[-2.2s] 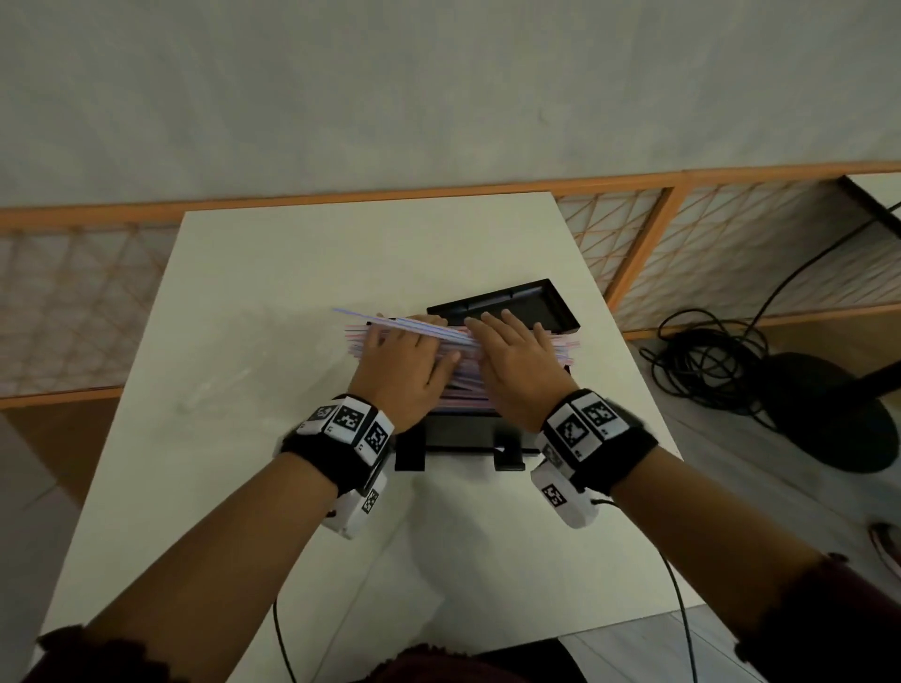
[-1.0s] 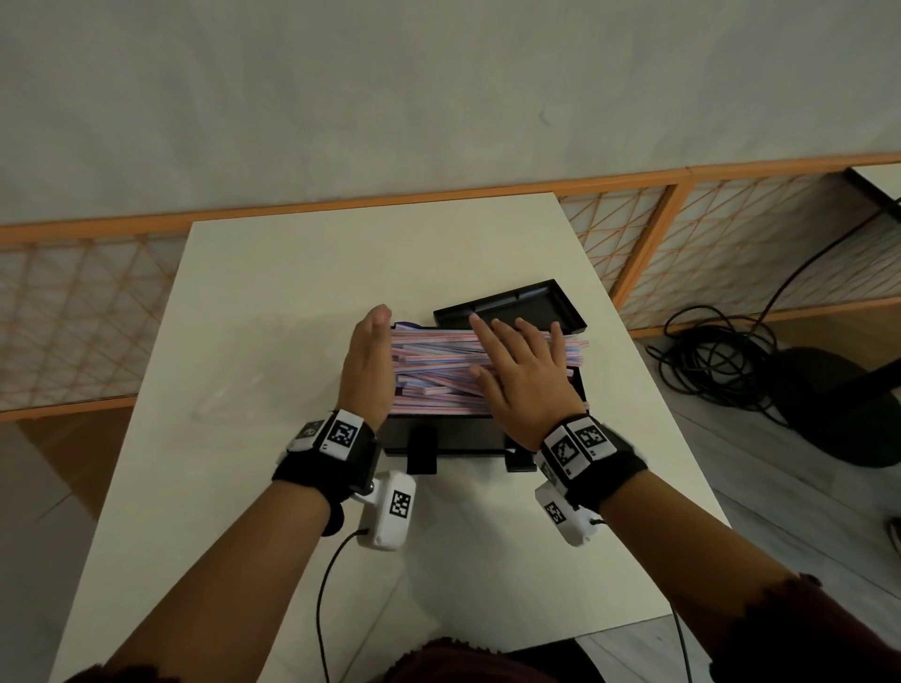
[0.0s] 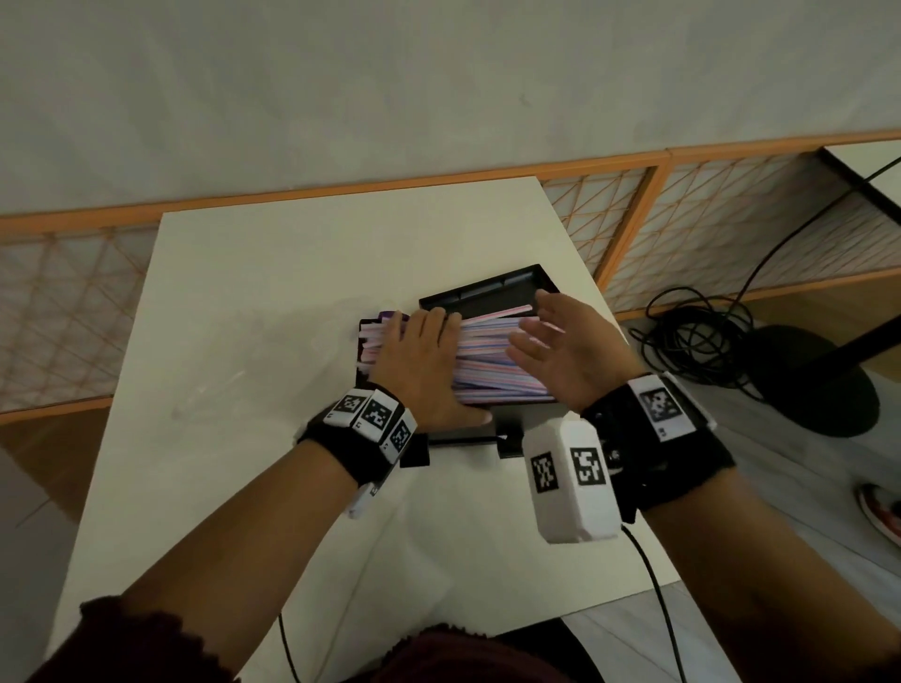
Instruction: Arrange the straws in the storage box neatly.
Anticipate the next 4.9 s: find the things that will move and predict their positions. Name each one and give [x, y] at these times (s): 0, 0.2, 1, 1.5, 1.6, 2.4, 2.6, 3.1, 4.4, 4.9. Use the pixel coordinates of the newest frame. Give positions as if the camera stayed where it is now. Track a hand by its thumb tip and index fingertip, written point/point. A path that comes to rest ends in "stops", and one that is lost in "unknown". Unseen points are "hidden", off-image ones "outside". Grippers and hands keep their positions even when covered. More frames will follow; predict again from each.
bundle of pink and blue striped straws: [465, 358] [465, 361] [453, 363] [456, 359] [455, 358] [484, 357] [484, 362] [477, 364] [461, 375] [462, 375]
left hand: [493, 409]/[454, 313] [496, 417]/[447, 329] [490, 398]/[439, 355] [488, 419]/[437, 345] [471, 407]/[435, 340] [482, 378]/[447, 341] [478, 381]/[447, 339] [482, 375]/[441, 322] [387, 326]/[371, 281] [381, 336]/[362, 310]
right hand: [529, 297]/[524, 305] [530, 308]/[528, 346] [502, 300]/[491, 343] [505, 300]/[493, 333] [503, 298]/[488, 326] [576, 281]/[563, 320] [601, 273]/[585, 307] [586, 269]/[569, 269] [479, 361]/[469, 331] [482, 360]/[474, 327]

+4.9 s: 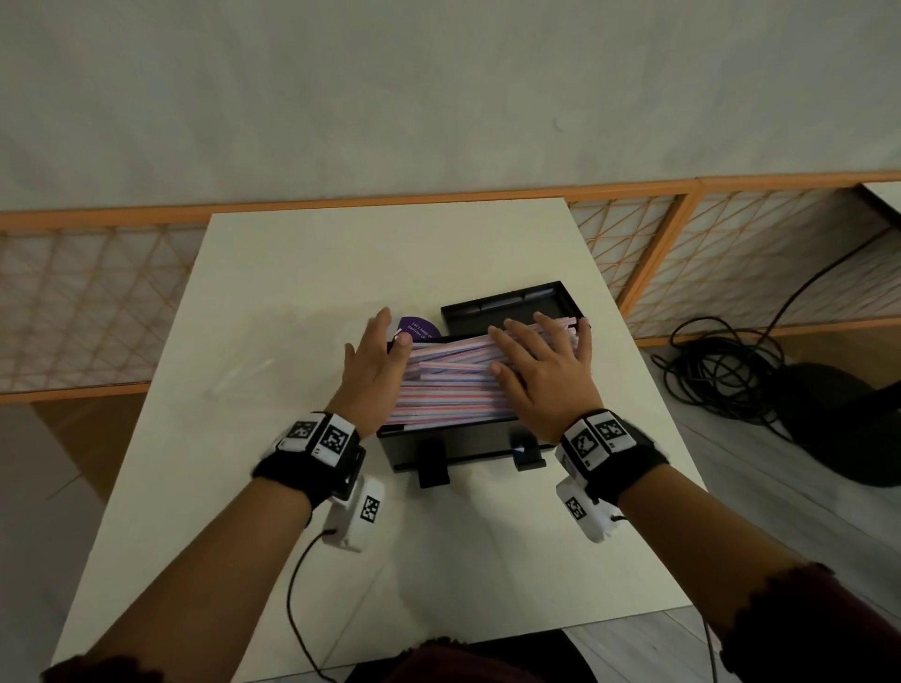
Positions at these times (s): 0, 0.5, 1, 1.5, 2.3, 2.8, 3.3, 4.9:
left hand: [402, 333]/[387, 310] [495, 395]/[457, 318] [503, 411]/[463, 335] [500, 398]/[462, 337] [499, 431]/[470, 330] [496, 429]/[466, 335] stops
right hand: [496, 364]/[491, 333] [496, 367]/[493, 339] [568, 306]/[573, 290] [498, 370]/[489, 341] [502, 388]/[522, 408] [472, 389]/[481, 371] [473, 380]/[477, 368] [451, 376]/[457, 362]

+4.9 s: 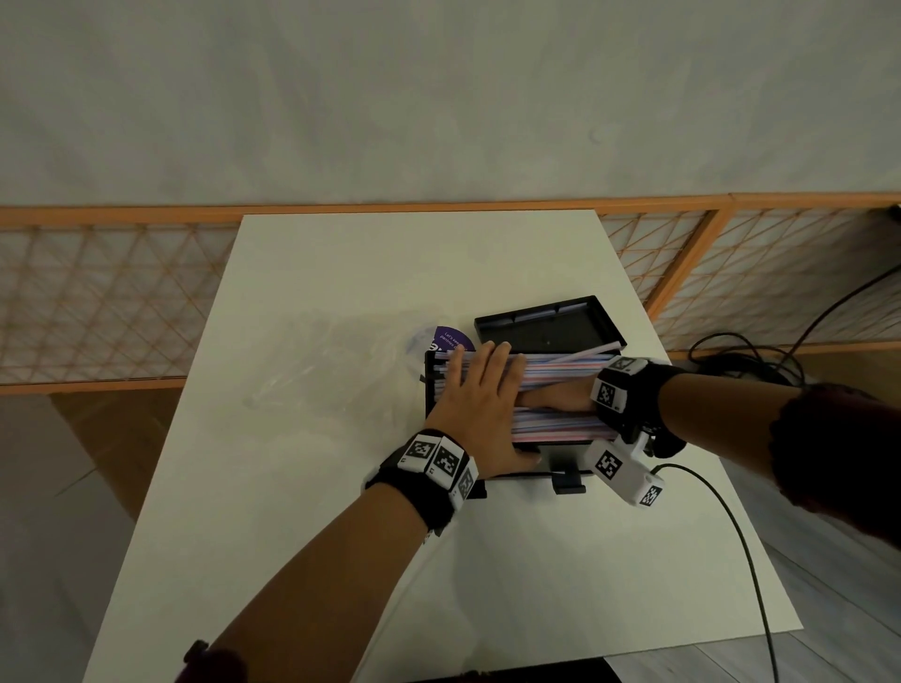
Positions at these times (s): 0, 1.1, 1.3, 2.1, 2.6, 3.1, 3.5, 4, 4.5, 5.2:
bundle of pink and blue striped straws: [529, 394] [535, 390] [544, 393] [539, 398] [544, 391] [539, 380] [547, 381] [542, 398] [541, 398] [528, 412]
left hand: [543, 452]/[517, 355] [558, 429]/[511, 347] [555, 427]/[512, 352] [562, 445]/[506, 348] [559, 432]/[535, 347] [569, 435]/[534, 350] [590, 448]/[535, 344] [584, 454]/[530, 341] [587, 461]/[529, 345] [559, 462]/[513, 371]
right hand: [497, 393]/[498, 378] [538, 372]/[565, 372] [602, 311]/[621, 341] [586, 355]/[589, 342] [586, 352]/[575, 378] [572, 338]/[565, 366] [618, 321]/[582, 355] [698, 326]/[671, 367] [578, 374]/[602, 339] [531, 415]/[546, 374]

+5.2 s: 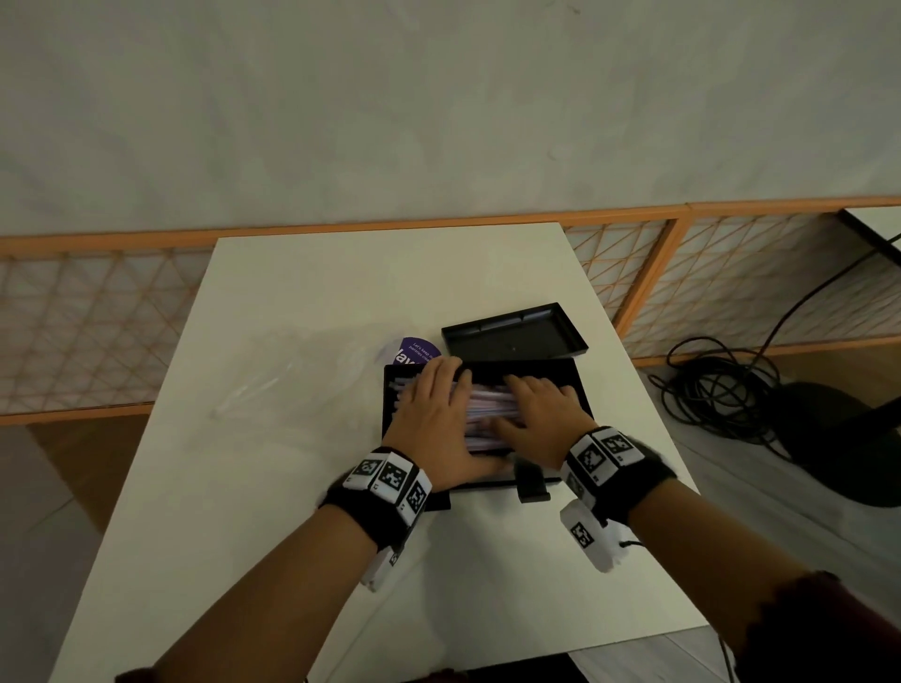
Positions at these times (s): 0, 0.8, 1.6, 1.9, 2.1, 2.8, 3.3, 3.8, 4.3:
bundle of pink and blue striped straws: [484, 413] [490, 414] [478, 394] [478, 384] [487, 374] [482, 395] [476, 390] [485, 384] [487, 402]
left hand: [511, 458]/[469, 374] [516, 452]/[470, 360] [514, 449]/[481, 363] [517, 453]/[470, 368] [511, 450]/[468, 358] [512, 449]/[460, 379] [517, 457]/[448, 376] [481, 438]/[448, 374] [512, 451]/[452, 365]
right hand: [486, 415]/[503, 376] [521, 324]/[522, 345] [509, 335]/[504, 362] [503, 340]/[490, 373] [503, 347]/[504, 367] [508, 356]/[517, 381] [507, 340]/[518, 374] [497, 347]/[496, 376] [532, 321]/[539, 363]

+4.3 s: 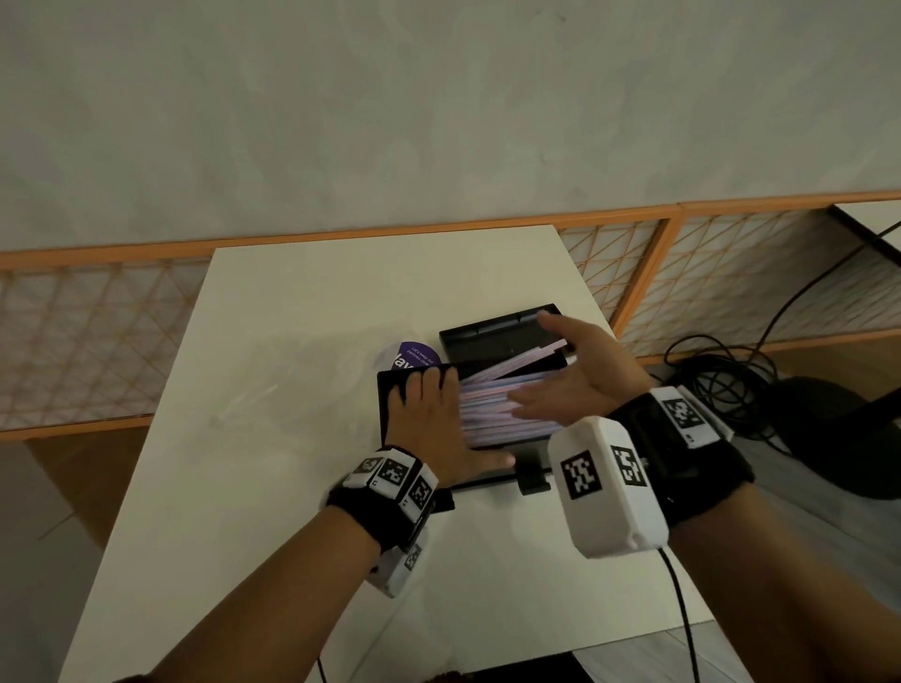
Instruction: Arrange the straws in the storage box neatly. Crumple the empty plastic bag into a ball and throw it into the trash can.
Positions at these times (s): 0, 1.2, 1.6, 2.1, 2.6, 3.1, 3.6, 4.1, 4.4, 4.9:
left hand: [511, 451]/[450, 368] [507, 460]/[457, 356] [507, 457]/[467, 370] [504, 463]/[471, 356] [507, 458]/[467, 359] [505, 458]/[457, 358] [506, 457]/[458, 358] [506, 457]/[456, 359] [505, 456]/[456, 362] [360, 348]/[404, 379]
right hand: [528, 321]/[536, 363] [507, 386]/[503, 376] [511, 397]/[521, 384] [492, 447]/[498, 397] [501, 430]/[492, 373] [493, 434]/[489, 394] [496, 427]/[498, 430] [495, 433]/[495, 398] [497, 419]/[493, 383] [566, 358]/[550, 371]

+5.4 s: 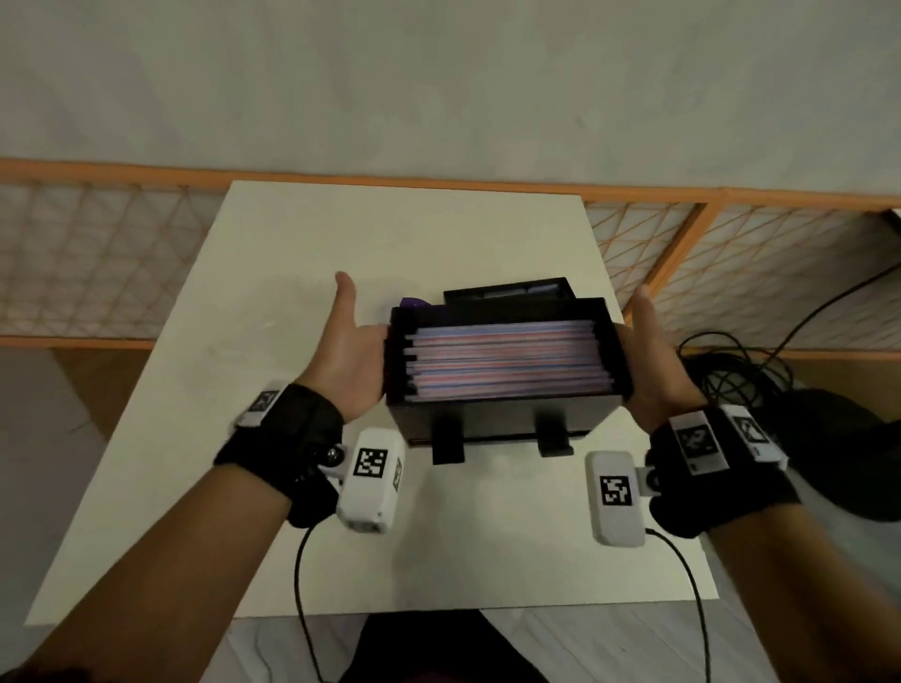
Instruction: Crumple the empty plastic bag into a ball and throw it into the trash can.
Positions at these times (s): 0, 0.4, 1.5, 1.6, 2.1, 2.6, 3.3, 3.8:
bundle of pink and blue striped straws: [507, 359] [499, 380] [502, 368] [503, 381] [500, 391] [497, 378] [438, 332] [442, 330]
black storage box: [504, 375] [514, 394] [510, 378] [510, 389] [508, 398] [503, 389] [446, 346] [447, 345]
black box lid: [510, 294] [510, 294] [510, 294] [510, 294] [500, 308] [443, 314] [436, 283] hidden
left hand: [349, 276]/[442, 322] [385, 297]/[462, 338] [409, 288]/[421, 287] [416, 296]/[432, 295] [443, 339]/[437, 335] [383, 353]/[382, 349] [356, 281]/[377, 314] [321, 282]/[283, 275]
right hand: [624, 280]/[567, 301] [613, 302]/[571, 316] [598, 363]/[585, 349] [603, 369]/[587, 355] [603, 374]/[592, 359] [596, 377]/[582, 362] [525, 326]/[522, 326] [524, 316]/[538, 317]

